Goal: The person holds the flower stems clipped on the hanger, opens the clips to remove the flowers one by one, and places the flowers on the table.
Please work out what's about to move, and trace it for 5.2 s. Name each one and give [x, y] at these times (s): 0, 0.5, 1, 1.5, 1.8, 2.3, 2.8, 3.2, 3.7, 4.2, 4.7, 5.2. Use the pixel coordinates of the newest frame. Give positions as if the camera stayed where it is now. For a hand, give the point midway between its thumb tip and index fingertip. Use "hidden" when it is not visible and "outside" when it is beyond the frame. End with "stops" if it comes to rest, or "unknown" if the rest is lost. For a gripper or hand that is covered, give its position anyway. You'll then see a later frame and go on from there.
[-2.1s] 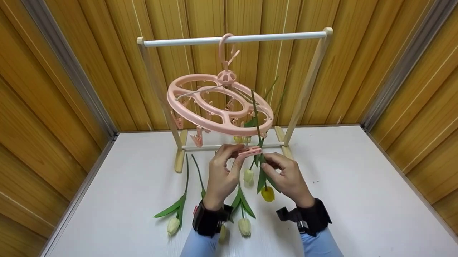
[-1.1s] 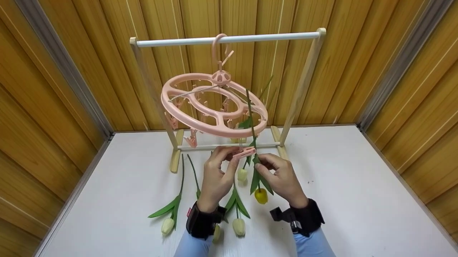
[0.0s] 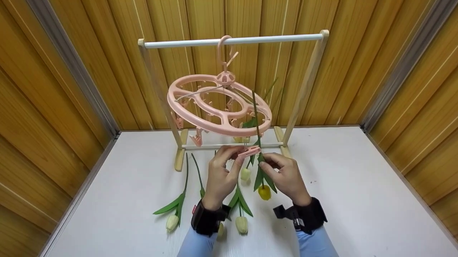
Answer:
yellow tulip: [261, 163] [262, 164] [268, 168] [276, 169] [278, 169] [277, 171] [274, 175] [272, 180] [269, 185] [263, 191] [258, 194] [256, 195]
left hand: [249, 153] [247, 152] [241, 150] [240, 150] [239, 152] [237, 153] [236, 152] [237, 155] [238, 155] [238, 156] [240, 158] [243, 164]
right hand: [262, 163] [264, 165] [271, 170] [278, 172] [281, 171] [279, 173] [277, 177] [276, 181] [272, 186] [267, 192] [262, 194] [260, 196]

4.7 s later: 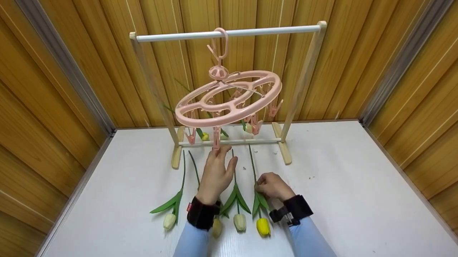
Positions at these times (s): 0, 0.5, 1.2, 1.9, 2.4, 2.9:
right hand: [261, 190] [258, 192] [260, 190] [267, 185] [268, 156] [275, 120]

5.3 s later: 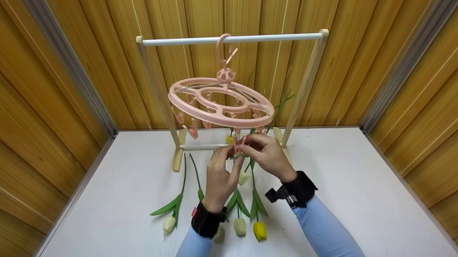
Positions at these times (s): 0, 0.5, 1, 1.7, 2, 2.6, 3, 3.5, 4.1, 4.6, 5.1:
white tulip: [258, 148] [258, 148] [258, 145] [259, 157] [258, 160] [260, 163] [258, 164] [258, 165] [258, 166] [258, 164] [261, 163]
left hand: [245, 153] [237, 152] [234, 151] [237, 153] [242, 155] [249, 153] stops
right hand: [243, 149] [259, 142] [268, 139] [260, 151] [261, 154] [261, 158] [260, 158] [258, 159] [258, 165] [259, 165] [263, 164]

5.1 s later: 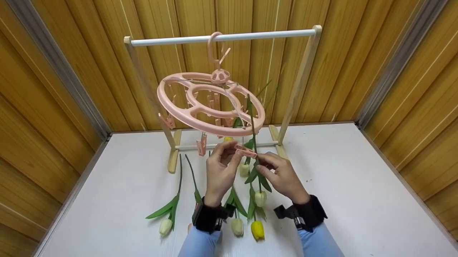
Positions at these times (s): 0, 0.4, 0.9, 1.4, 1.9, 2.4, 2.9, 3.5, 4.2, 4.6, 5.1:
white tulip: [257, 163] [259, 162] [259, 162] [259, 162] [260, 162] [262, 164] [266, 165] [271, 167] [280, 166] [281, 167] [285, 169]
right hand: [258, 164] [260, 165] [261, 164] [261, 165] [262, 166] [264, 168] [268, 168] [272, 171] [281, 170] [282, 171] [286, 172]

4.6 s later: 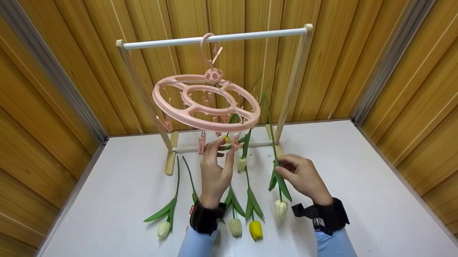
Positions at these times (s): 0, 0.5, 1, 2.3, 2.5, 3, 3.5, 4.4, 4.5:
white tulip: [276, 165] [280, 167] [284, 169] [278, 174] [277, 176] [274, 178] [271, 183] [270, 189] [269, 190]
left hand: [234, 147] [237, 148] [240, 149] [244, 155] [245, 157] [247, 159] stops
right hand: [278, 169] [282, 170] [285, 171] [281, 177] [280, 178] [276, 181] [275, 186] [274, 192] [274, 193]

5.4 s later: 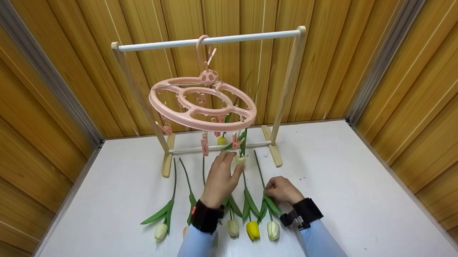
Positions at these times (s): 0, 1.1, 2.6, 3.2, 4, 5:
white tulip: [244, 133] [244, 133] [244, 133] [246, 132] [252, 149] [255, 160]
left hand: [244, 161] [245, 161] [249, 154] [249, 154] [244, 152] [243, 151]
right hand: [270, 196] [275, 190] [257, 130] [253, 130] [254, 145] [258, 155]

